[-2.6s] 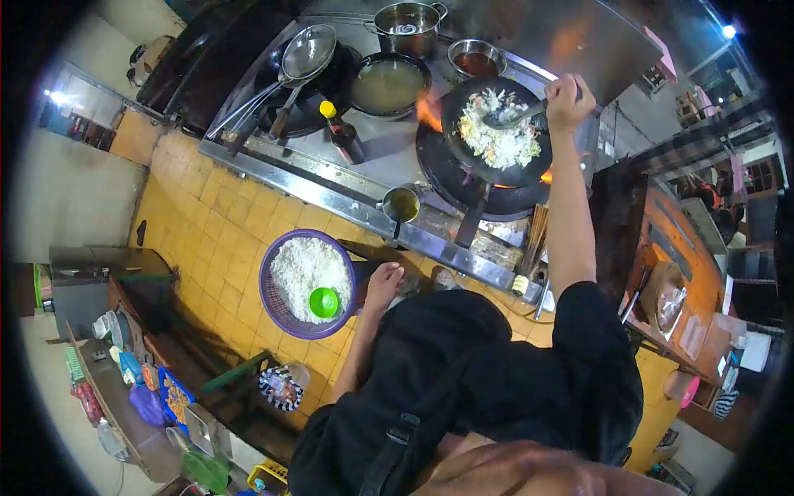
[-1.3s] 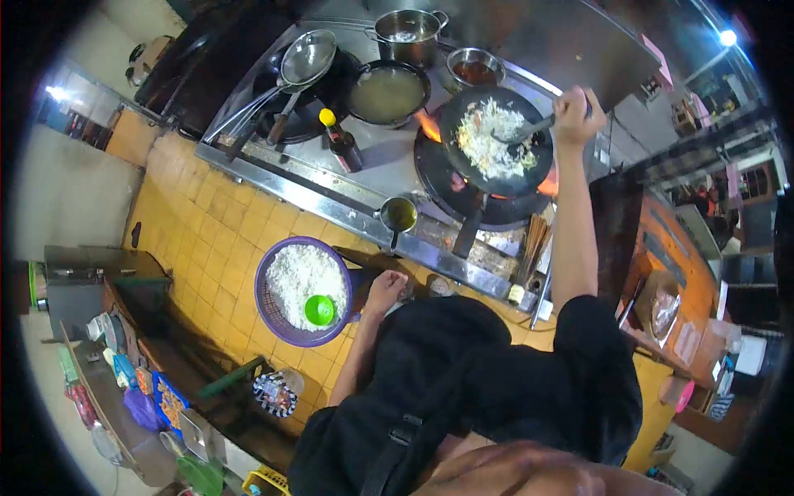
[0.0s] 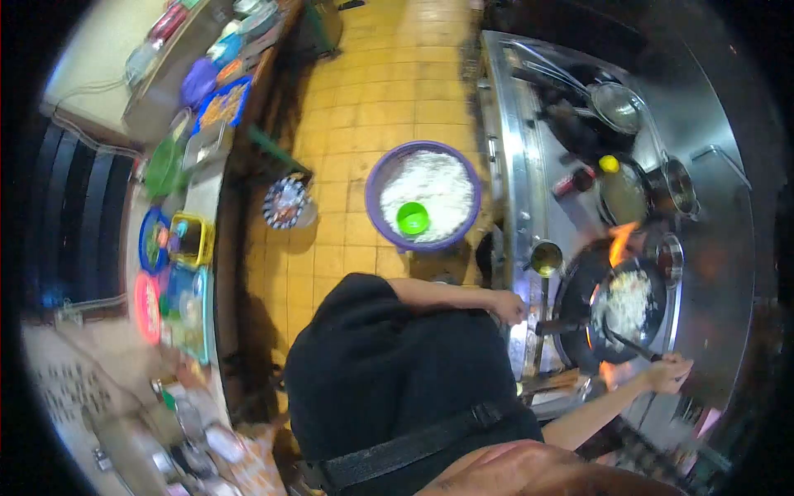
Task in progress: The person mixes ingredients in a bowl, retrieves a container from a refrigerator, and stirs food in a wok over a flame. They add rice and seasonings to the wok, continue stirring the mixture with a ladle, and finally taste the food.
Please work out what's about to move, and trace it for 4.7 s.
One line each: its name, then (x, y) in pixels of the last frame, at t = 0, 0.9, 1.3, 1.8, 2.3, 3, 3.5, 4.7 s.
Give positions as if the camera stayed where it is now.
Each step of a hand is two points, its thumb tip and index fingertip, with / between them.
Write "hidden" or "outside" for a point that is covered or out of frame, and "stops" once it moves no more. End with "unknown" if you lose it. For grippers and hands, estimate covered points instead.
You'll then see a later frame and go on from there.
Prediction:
black wok: (627, 309) (617, 319) (613, 320) (625, 313) (612, 318) (615, 325) (627, 311) (622, 310)
long metal ladle: (630, 345) (606, 362) (591, 372) (612, 352) (605, 360) (604, 375) (613, 349) (606, 351)
left hand: (516, 324)/(513, 321) (588, 363)/(584, 362) (575, 353)/(572, 352) (563, 338)/(563, 334) (584, 365)/(580, 363) (560, 367)/(553, 367) (566, 339)/(565, 333) (576, 354)/(572, 352)
right hand: (689, 358)/(676, 353) (562, 436)/(585, 419) (543, 428)/(566, 414) (565, 382)/(562, 384) (576, 402)/(572, 406) (557, 426)/(577, 417) (578, 372)/(575, 378) (574, 384)/(567, 388)

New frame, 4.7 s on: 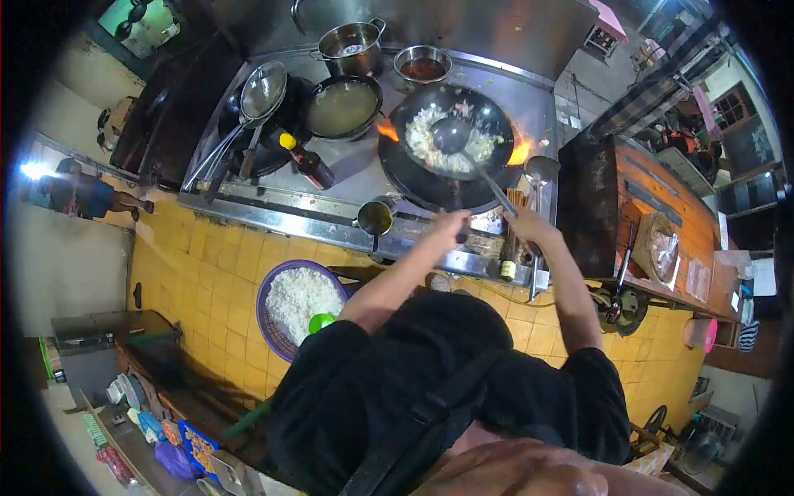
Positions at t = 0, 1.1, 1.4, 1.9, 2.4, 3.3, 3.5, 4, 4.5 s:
black wok: (449, 136) (454, 132) (457, 129) (455, 151) (460, 153) (458, 159) (457, 153) (458, 151) (456, 130)
long metal ladle: (480, 171) (490, 151) (495, 146) (486, 189) (510, 170) (484, 184) (491, 192) (514, 173) (483, 145)
left hand: (472, 210)/(469, 213) (458, 213)/(455, 214) (456, 209)/(453, 208) (458, 211)/(457, 219) (470, 247)/(467, 253) (482, 202)/(480, 210) (463, 229)/(463, 236) (469, 246)/(466, 252) (453, 210)/(447, 209)
right hand: (506, 215)/(512, 220) (508, 221)/(510, 215) (506, 193)/(511, 196) (547, 246)/(541, 223) (553, 238)/(551, 212) (542, 238)/(539, 217) (544, 245)/(539, 221) (559, 239)/(559, 212) (493, 193)/(501, 194)

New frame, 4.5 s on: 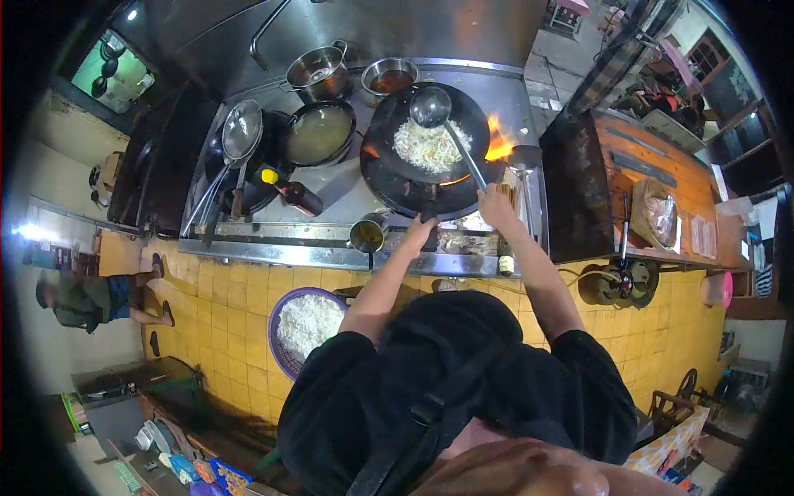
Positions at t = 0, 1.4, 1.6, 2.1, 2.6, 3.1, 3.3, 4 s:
black wok: (429, 136) (432, 162) (433, 164) (428, 159) (428, 137) (429, 156) (432, 166) (431, 140)
long metal ladle: (459, 146) (470, 194) (469, 191) (484, 171) (461, 148) (463, 192) (465, 193) (462, 167)
left hand: (440, 215)/(434, 216) (459, 204)/(456, 212) (475, 246)/(475, 253) (464, 241)/(462, 247) (442, 214)/(442, 215) (449, 221)/(448, 229) (474, 246)/(474, 255) (438, 213)/(433, 216)
right hand: (477, 191)/(486, 191) (534, 237)/(529, 222) (524, 231)/(521, 222) (537, 235)/(532, 202) (478, 186)/(486, 192) (532, 228)/(524, 214) (521, 233)/(515, 216) (489, 216)/(490, 196)

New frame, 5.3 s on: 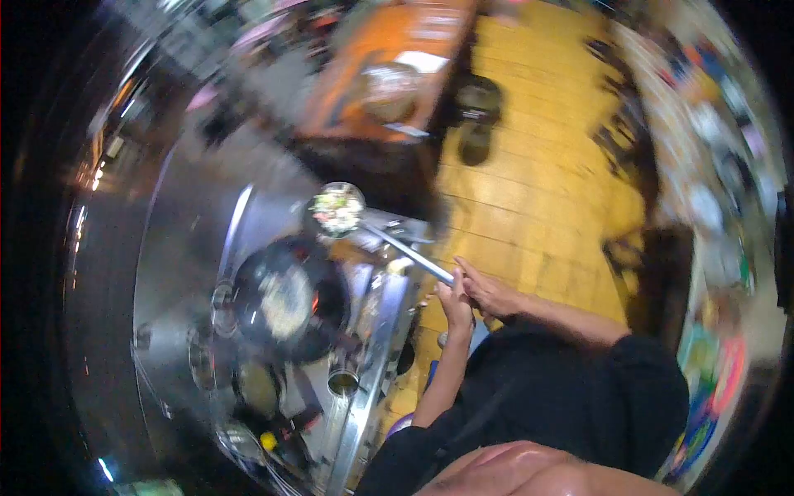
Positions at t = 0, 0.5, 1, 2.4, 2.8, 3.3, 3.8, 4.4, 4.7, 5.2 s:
long metal ladle: (395, 243) (584, 222) (670, 246) (710, 333) (705, 332) (696, 346) (699, 342) (700, 339) (701, 345) (703, 353)
metal spoon for yellow paste: hidden (726, 299) (722, 307) hidden hidden (703, 317) stops
small metal seasoning spoon: hidden hidden (705, 378) (686, 390) (686, 392) (717, 377) (688, 386) (694, 390) (702, 377) (689, 395)
left hand: (454, 262)/(460, 270) (583, 280)/(576, 280) (650, 267)/(647, 264) (699, 342)/(697, 336) (692, 342)/(690, 335) (686, 341)/(681, 337) (689, 340)/(684, 335) (688, 338)/(684, 333) (690, 341)/(686, 336) (694, 341)/(692, 339)
right hand: (465, 278)/(460, 254) (648, 250)/(649, 238) (717, 316)/(720, 316) (682, 397)/(681, 394) (683, 402)/(681, 400) (711, 400)/(710, 398) (687, 393)/(685, 393) (694, 401)/(693, 400) (703, 400)/(703, 399) (674, 445)/(669, 462)

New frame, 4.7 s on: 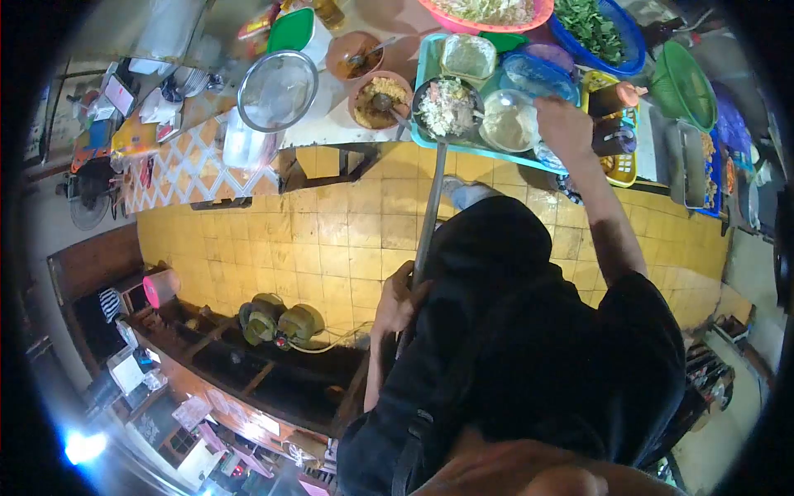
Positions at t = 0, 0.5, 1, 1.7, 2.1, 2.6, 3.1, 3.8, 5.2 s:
long metal ladle: (435, 186) (449, 185) (507, 160) (547, 138) (550, 118) (570, 161) (607, 209) (663, 166) (708, 234)
small metal seasoning spoon: (494, 118) (525, 125) (525, 125) (525, 125) (525, 125) (525, 125) (525, 125) hidden hidden
sauce bottle with purple cap: (615, 136) (621, 138) (616, 95) (618, 138) stops
dark sauce bottle with orange cap: (615, 98) (615, 98) (615, 98) (615, 98) (615, 99) (651, 85) (670, 114) (627, 98) (636, 101)
left hand: (429, 279)/(424, 269) (428, 287)/(426, 277) (467, 252)/(466, 241) (494, 224)/(489, 216) (512, 204)/(507, 196) (553, 249)/(544, 238) (596, 286)/(587, 276) (662, 255)/(658, 253) (708, 290)/(703, 287)
right hand: (539, 106)/(536, 103) (609, 128)/(636, 134) (613, 101)/(618, 66) (618, 135)/(632, 119) (612, 99)/(628, 79) (640, 96)/(623, 66) (665, 123)/(651, 97) (636, 101)/(635, 83) (695, 197)/(694, 193)

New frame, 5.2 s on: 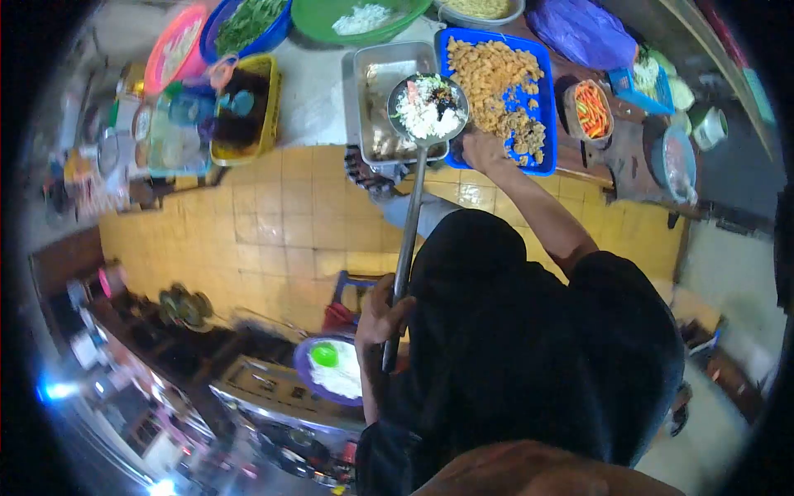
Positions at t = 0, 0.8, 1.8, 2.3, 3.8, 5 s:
long metal ladle: (416, 196) (434, 195) (469, 182) (466, 183) (448, 162) (462, 149)
handful of brown meat pieces: hidden (466, 135) (472, 78) (470, 77) (449, 56) hidden
handful of golden fried pieces: hidden hidden hidden hidden (480, 67) (468, 51)
left hand: (413, 298)/(408, 292) (460, 284)/(451, 277) (480, 274)/(467, 261) (475, 274)/(466, 264) (467, 247)/(459, 244) (470, 237)/(460, 229)
right hand: (469, 147)/(473, 143) (466, 141)/(458, 128) (483, 87)/(474, 69) (518, 71)/(509, 65) (493, 80)/(477, 64) (477, 44)/(466, 33)

